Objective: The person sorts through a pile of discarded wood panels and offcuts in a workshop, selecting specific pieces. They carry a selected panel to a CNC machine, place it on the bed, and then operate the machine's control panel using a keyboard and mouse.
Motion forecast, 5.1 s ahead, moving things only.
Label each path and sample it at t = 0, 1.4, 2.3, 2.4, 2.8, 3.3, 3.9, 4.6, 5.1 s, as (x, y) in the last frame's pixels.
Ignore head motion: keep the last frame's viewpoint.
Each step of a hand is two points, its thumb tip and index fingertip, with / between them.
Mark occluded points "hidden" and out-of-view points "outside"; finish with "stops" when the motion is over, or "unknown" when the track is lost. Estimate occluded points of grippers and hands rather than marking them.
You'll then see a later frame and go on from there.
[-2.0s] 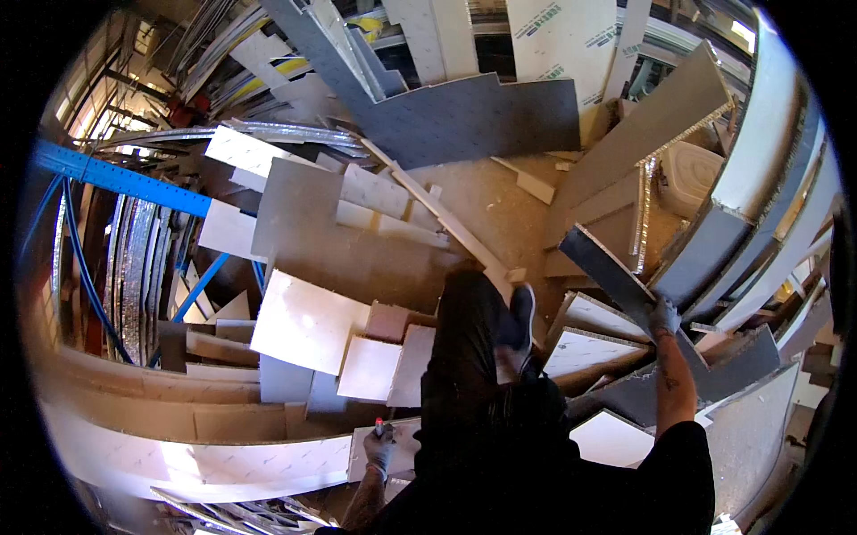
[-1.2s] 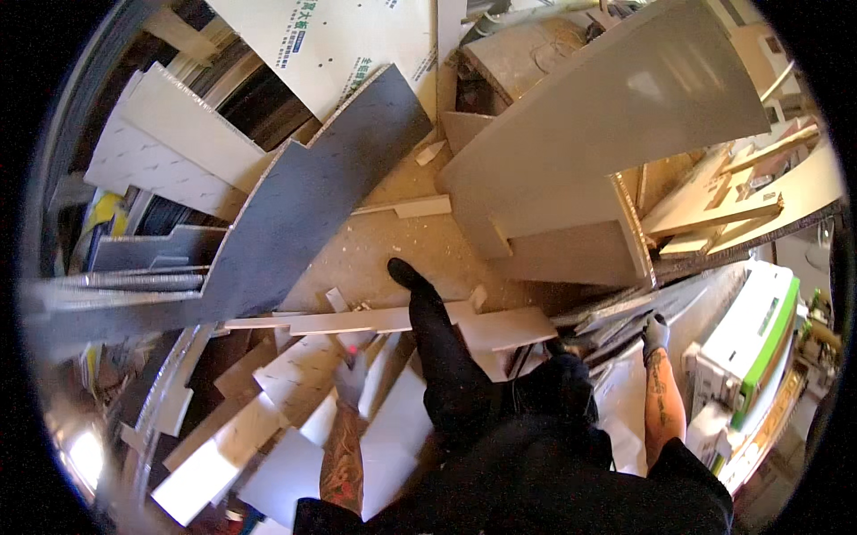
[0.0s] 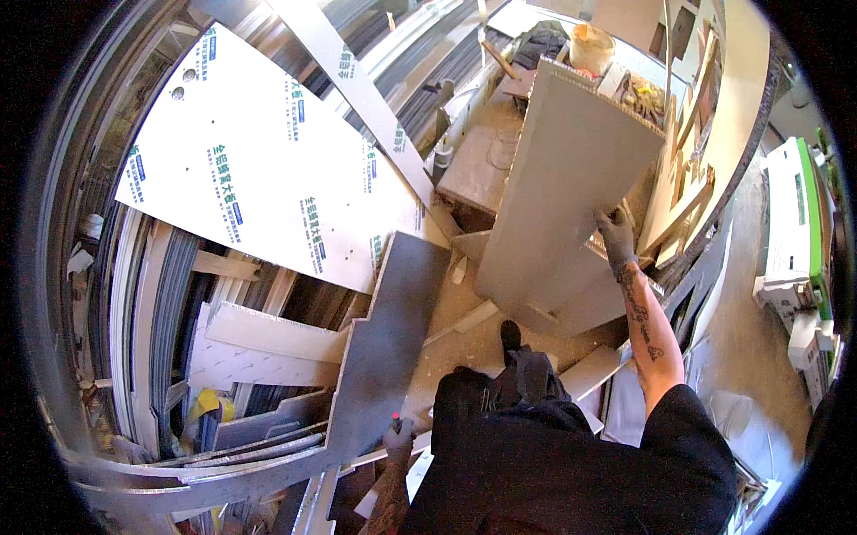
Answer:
red-capped marker: (396, 421) (377, 431) (395, 436) (396, 434) (386, 432) (404, 444) (424, 435) (371, 441) (428, 471)
large glossy grey panel with short L-shaped foot: (562, 186) (529, 177) (534, 168) stops
left hand: (408, 420)/(410, 429) (390, 432)/(394, 436) (406, 436)/(410, 441) (406, 432)/(412, 437) (404, 433)/(404, 434) (416, 441)/(422, 447) (429, 435)/(442, 441) (376, 442)/(384, 445) (425, 467)/(434, 462)
right hand: (600, 210)/(599, 206) (541, 171)/(548, 164) (540, 185)/(535, 152) (548, 151)/(544, 118) (577, 88)/(579, 60) (615, 91)/(605, 69) (517, 166)/(511, 144) (459, 305)/(458, 295) (289, 402)/(286, 398)

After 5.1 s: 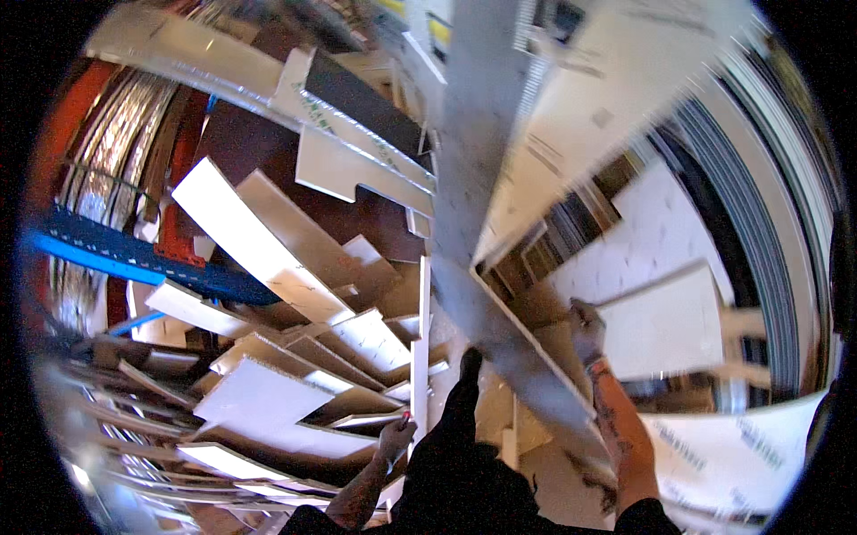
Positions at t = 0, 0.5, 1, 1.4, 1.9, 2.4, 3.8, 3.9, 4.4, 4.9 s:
red-capped marker: (404, 420) (396, 420) (392, 409) (396, 437) (391, 434) (395, 432) (493, 387) (486, 395) (470, 381) (422, 369)
blue-grey panel with stepped notches: hidden hidden hidden hidden (602, 200) (640, 192) (788, 158) (789, 155) (760, 135) (607, 17)
left hand: (413, 425)/(413, 432) (407, 417)/(409, 429) (404, 413)/(403, 421) (407, 436)/(409, 443) (404, 439)/(405, 445) (408, 433)/(408, 443) (509, 395)/(507, 393) (503, 405)/(501, 403) (484, 393)/(478, 393) (430, 368)/(434, 373)
right hand: (571, 312)/(575, 302) (633, 218)/(637, 219) (641, 243)/(644, 246) (636, 207)/(640, 211) (652, 185)/(652, 191) (704, 237)/(702, 234) (748, 386)/(749, 375) (749, 384)/(749, 374) (753, 326)/(751, 328) (657, 178)/(665, 171)

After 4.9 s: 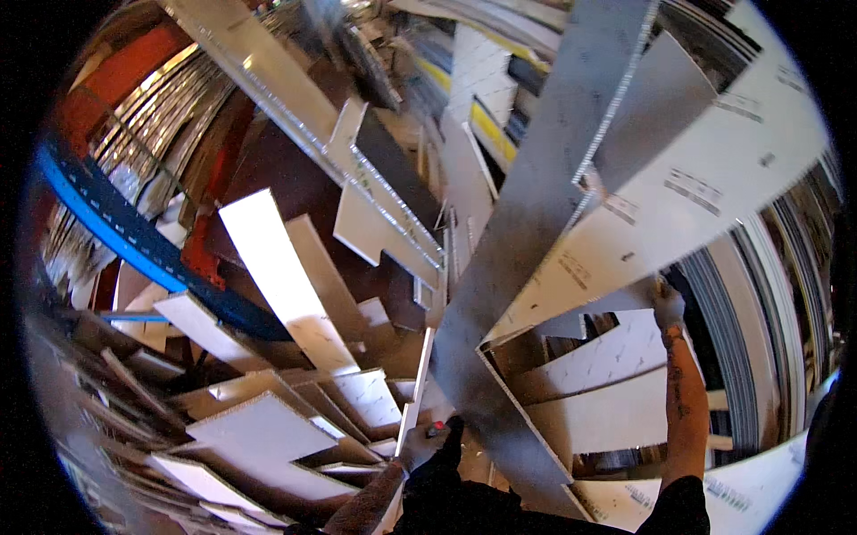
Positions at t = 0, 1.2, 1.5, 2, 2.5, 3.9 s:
red-capped marker: (437, 428) (401, 435) (391, 457) (353, 505) (440, 456) (375, 492)
blue-grey panel with stepped notches: (643, 147) hidden hidden (563, 304) stops
left hand: (445, 428)/(446, 433) (406, 438)/(402, 447) (399, 463)/(395, 471) (361, 512)/(356, 515) (442, 468)/(430, 469) (381, 497)/(382, 497)
right hand: (654, 290)/(661, 284) (587, 330)/(591, 318) (592, 429)/(599, 420) outside outside (558, 530)/(560, 522)

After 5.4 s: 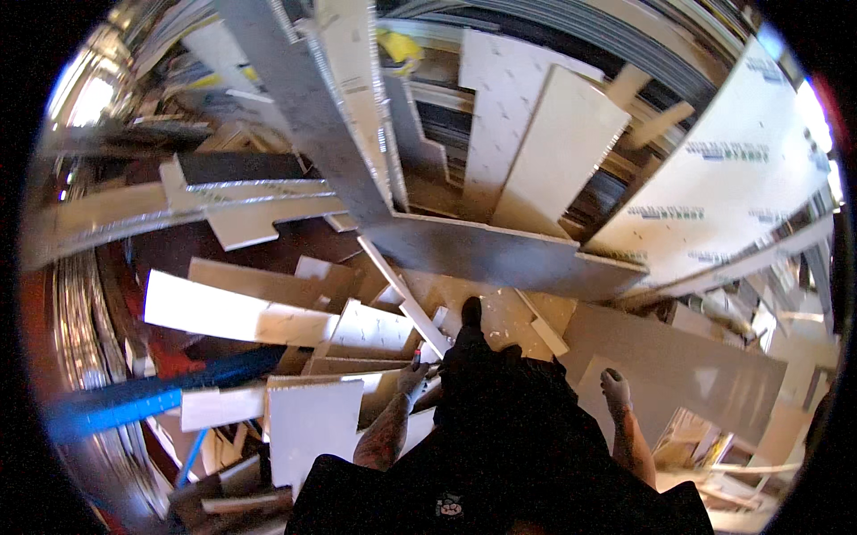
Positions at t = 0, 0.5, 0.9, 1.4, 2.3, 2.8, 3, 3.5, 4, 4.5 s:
red-capped marker: (416, 356) (434, 318) (475, 302) (435, 309) (465, 273) (418, 293) (422, 291) (465, 278) (501, 302) (472, 324)
large glossy grey panel with short L-shaped foot: (676, 368) (676, 368) (676, 368) (676, 368) (676, 368) (676, 368) (676, 368) (676, 368) (676, 368) (734, 382)
left hand: (427, 364)/(430, 367) (444, 328)/(436, 339) (483, 310)/(472, 319) (442, 321)/(436, 326) (467, 286)/(460, 286) (428, 303)/(419, 309) (427, 300)/(422, 306) (467, 294)/(460, 293) (506, 316)/(499, 317) (479, 337)/(472, 341)
right hand: (604, 373)/(602, 371) (568, 435)/(567, 432) (556, 459)/(553, 459) (574, 437)/(574, 435) (533, 460)/(530, 460) (572, 435)/(570, 434) (568, 428)/(567, 428) (574, 447)/(574, 448) (746, 428)/(756, 431) (755, 426)/(758, 427)

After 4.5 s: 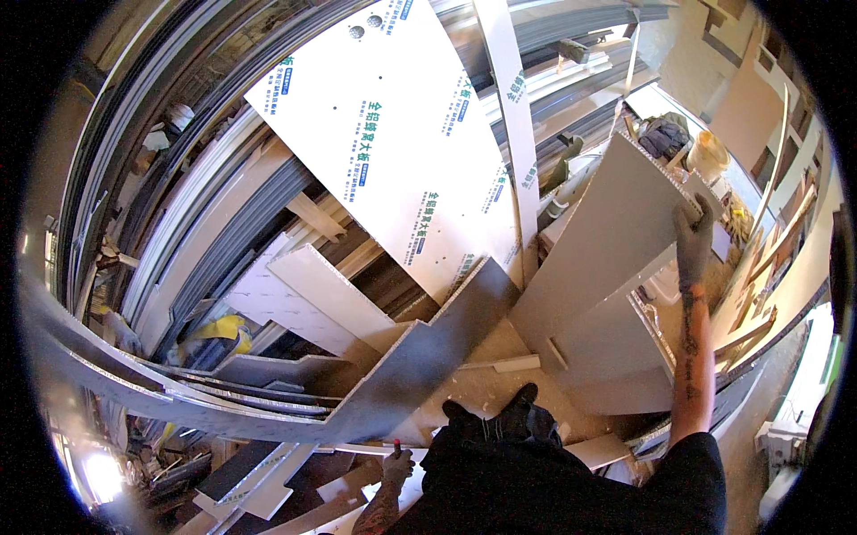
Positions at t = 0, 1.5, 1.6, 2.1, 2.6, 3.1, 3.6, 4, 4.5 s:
red-capped marker: (396, 448) (280, 283) (277, 283) (194, 328) (163, 315) (154, 354) (144, 390) (151, 382) (160, 365)
large glossy grey panel with short L-shaped foot: (603, 234) (276, 169) (271, 169) (220, 254) (268, 266) (286, 270) (233, 304) (234, 311) (169, 262)
grey L-shaped panel with narrow arm and wide base: (605, 334) (605, 334) (605, 334) (605, 334) (605, 334) (613, 300) (591, 298) (603, 281) (512, 212)
left hand: (409, 450)/(412, 455) (306, 257)/(309, 234) (300, 258)/(303, 235) (208, 294)/(214, 270) (172, 293)/(190, 267) (168, 314)/(186, 275) (158, 348)/(168, 313) (174, 345)/(176, 323) (169, 340)/(174, 325)
right hand: (683, 209)/(690, 200) outside outside (525, 293)/(517, 297) (523, 331)/(519, 329) (647, 274)/(646, 273) (626, 269)/(623, 269) (659, 232)/(654, 234) (506, 97)/(498, 115)

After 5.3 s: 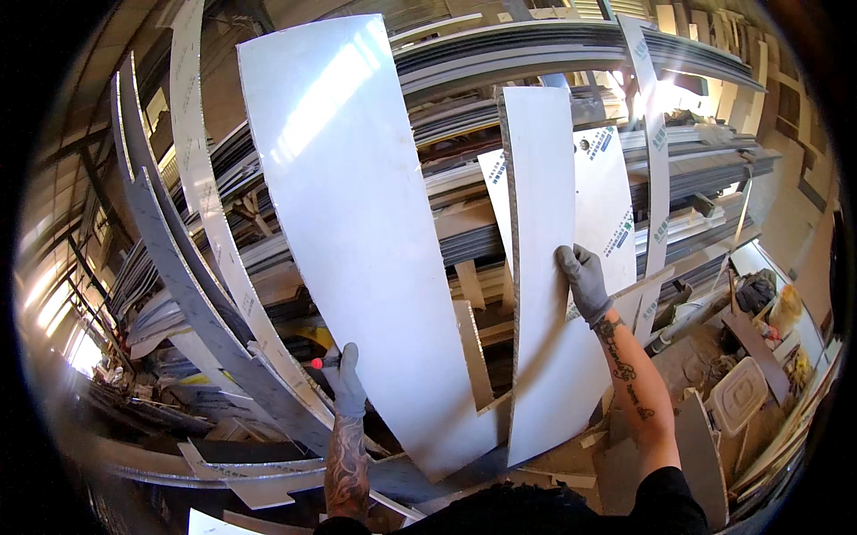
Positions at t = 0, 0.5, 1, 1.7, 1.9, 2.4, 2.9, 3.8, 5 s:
red-capped marker: (320, 362) (319, 369) (326, 366) (334, 362) (345, 358) (366, 362) (376, 378) (415, 341) (660, 295)
large glossy grey panel with short L-shaped foot: (364, 241) (359, 248) (372, 236) (386, 239) (401, 248) (430, 267) (445, 285) (502, 283) (702, 309)
grey L-shaped panel with narrow arm and wide base: (549, 301) (543, 308) (554, 322) (591, 326) (627, 328) (697, 386) (699, 424) (715, 397) (729, 381)
left hand: (348, 345)/(356, 334) (346, 351)/(352, 339) (355, 351)/(359, 341) (362, 346)/(367, 339) (371, 344)/(377, 338) (399, 348)/(402, 334) (412, 361)/(410, 349) (463, 344)/(457, 331) (676, 301)/(678, 281)
right hand: (561, 248)/(554, 262) (562, 263)/(556, 273) (581, 277)/(576, 297) (628, 292)/(620, 303) (662, 305)/(653, 306) (742, 347)/(740, 349) (735, 397)/(735, 402) (709, 389)/(717, 389) (704, 395)/(702, 396)

